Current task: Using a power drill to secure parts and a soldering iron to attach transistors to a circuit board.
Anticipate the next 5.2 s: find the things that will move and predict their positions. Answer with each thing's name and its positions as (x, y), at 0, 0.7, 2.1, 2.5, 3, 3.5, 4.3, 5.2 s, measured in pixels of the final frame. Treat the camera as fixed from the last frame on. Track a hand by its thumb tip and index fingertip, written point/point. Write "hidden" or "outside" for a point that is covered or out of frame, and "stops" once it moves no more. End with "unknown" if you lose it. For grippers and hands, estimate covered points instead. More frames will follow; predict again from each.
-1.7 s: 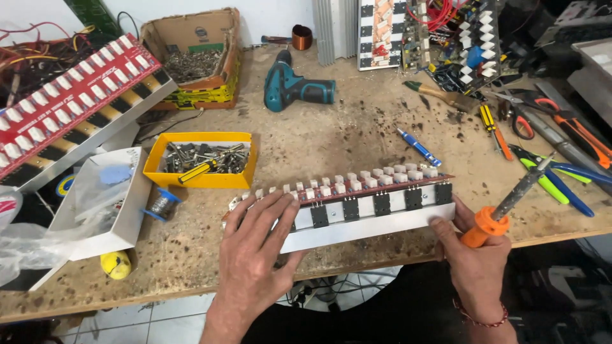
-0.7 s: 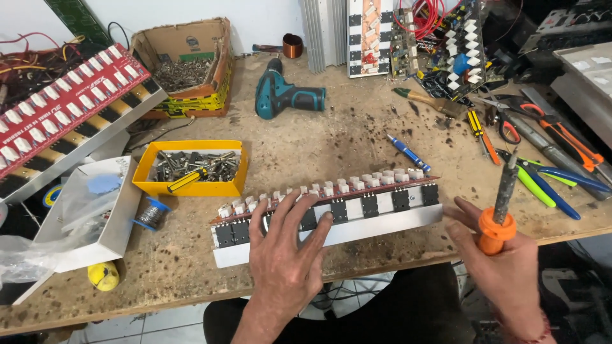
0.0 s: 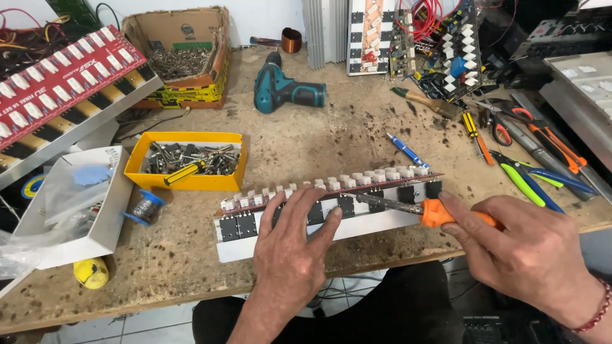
orange-handled soldering iron: (430, 212) (425, 205) (430, 200) (431, 198) (429, 207) (430, 207) (425, 205) (429, 210)
left hand: (311, 229)/(341, 205) (305, 231)/(341, 201) (298, 243)/(339, 205) (299, 248)/(340, 204) (299, 247)/(340, 205) (299, 251)/(339, 208) (299, 250)/(338, 208) (302, 255)/(338, 210)
right hand: (454, 224)/(445, 196) (451, 209)/(436, 189) (477, 203)/(442, 189) (472, 201)/(445, 194) (464, 203)/(446, 203) (468, 209)/(446, 200) (455, 200)/(439, 201) (466, 212)/(444, 200)

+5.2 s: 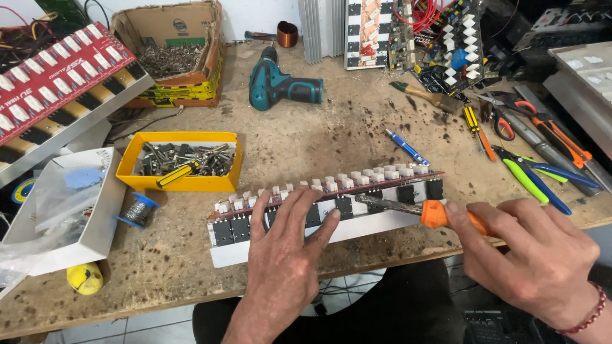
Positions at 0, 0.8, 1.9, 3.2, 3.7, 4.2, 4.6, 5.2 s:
orange-handled soldering iron: (430, 213) (442, 219) (439, 208) (434, 208) (434, 208) (448, 207) (442, 210) (440, 208)
right hand: (468, 214)/(445, 202) (489, 242)/(465, 212) (485, 215)/(461, 202) (484, 212)/(455, 202) (480, 210)/(454, 202) (479, 207)/(472, 202) (479, 208)/(462, 207) (483, 205)/(460, 204)

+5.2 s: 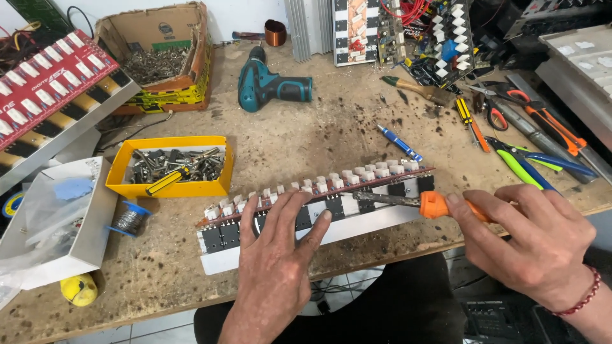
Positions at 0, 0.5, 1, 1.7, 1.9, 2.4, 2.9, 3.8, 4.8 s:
orange-handled soldering iron: (429, 204) (426, 206) (428, 207) (419, 207) (419, 208) (421, 210) (469, 195) (499, 195) (459, 183)
left hand: (288, 258)/(330, 210) (288, 259)/(330, 212) (289, 258)/(329, 211) (290, 262)/(328, 213) (290, 263)/(328, 213) (290, 261)/(328, 214) (291, 252)/(334, 211) (306, 252)/(320, 209) (347, 246)/(335, 196)
right hand: (472, 200)/(449, 200) (462, 202)/(446, 202) (460, 201)/(449, 203) (463, 211)/(438, 202) (452, 206)/(439, 205) (457, 207)/(439, 204) (490, 196)/(497, 195) (496, 216)/(502, 213) (425, 202)/(426, 197)

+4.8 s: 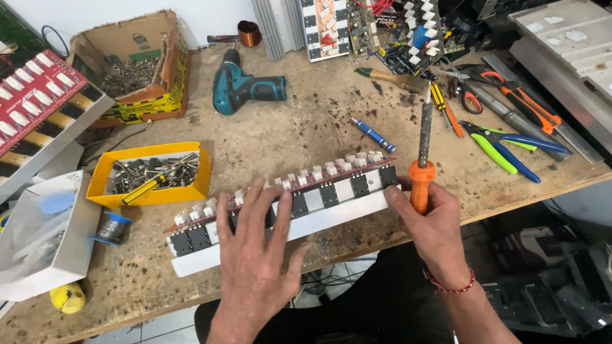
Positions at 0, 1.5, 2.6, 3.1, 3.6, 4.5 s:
orange-handled soldering iron: (422, 170) (426, 174) (437, 183) (433, 189) (435, 190) (439, 189)
left hand: (311, 239)/(287, 192) (318, 241)/(300, 206) (199, 269)/(139, 233) (199, 261)/(131, 237) (205, 265)/(133, 238) (205, 266)/(150, 242)
right hand: (390, 191)/(393, 186) (393, 193)/(396, 185) (401, 201)/(403, 186) stops

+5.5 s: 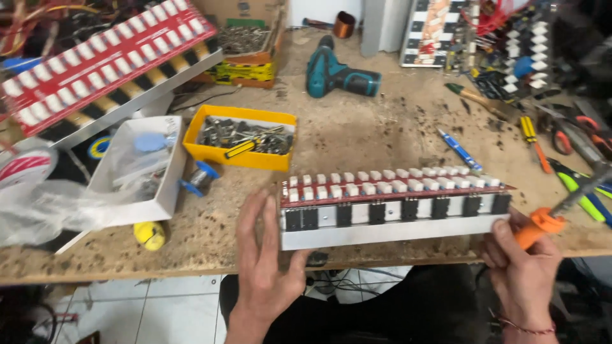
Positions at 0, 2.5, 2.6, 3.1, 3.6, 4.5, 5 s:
orange-handled soldering iron: (548, 220) (540, 222) (542, 218) (548, 225) (557, 228) (551, 218) (570, 221)
left hand: (310, 242)/(268, 202) (338, 224)/(277, 186) (329, 235)/(281, 191) (322, 239)/(281, 196) (328, 235)/(323, 211) (405, 221)/(408, 199) (384, 221)/(408, 200)
right hand: (497, 225)/(504, 217) (488, 214)/(496, 177) (488, 216)/(494, 177) (490, 219)/(485, 207) (488, 216)/(487, 216) (492, 213)/(495, 197) (539, 240)/(531, 232)

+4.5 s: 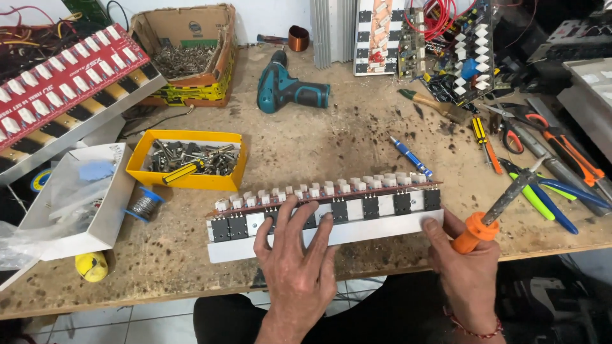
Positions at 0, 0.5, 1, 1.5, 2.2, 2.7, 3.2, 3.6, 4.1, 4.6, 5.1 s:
orange-handled soldering iron: (483, 225) (506, 225) (450, 232) (427, 231) (426, 233) (427, 234) (428, 237) (420, 243) (419, 241) (435, 240) (432, 243)
left hand: (335, 237)/(330, 216) (315, 239)/(329, 217) (322, 235)/(329, 217) (303, 259)/(331, 225) (305, 248)/(329, 226) (308, 247)/(331, 224) (296, 256)/(332, 227) (295, 260)/(331, 225) (295, 258)/(333, 225) (299, 255)/(333, 228) (297, 260)/(335, 223)
right hand: (427, 222)/(434, 204) (478, 246)/(473, 238) (471, 252)/(466, 210) (456, 243)/(437, 214) (464, 237)/(435, 214) (472, 239)/(437, 216) (464, 244)/(437, 220) (457, 273)/(436, 235) (459, 262)/(439, 232) (476, 268)/(457, 233) (473, 261)/(452, 237)

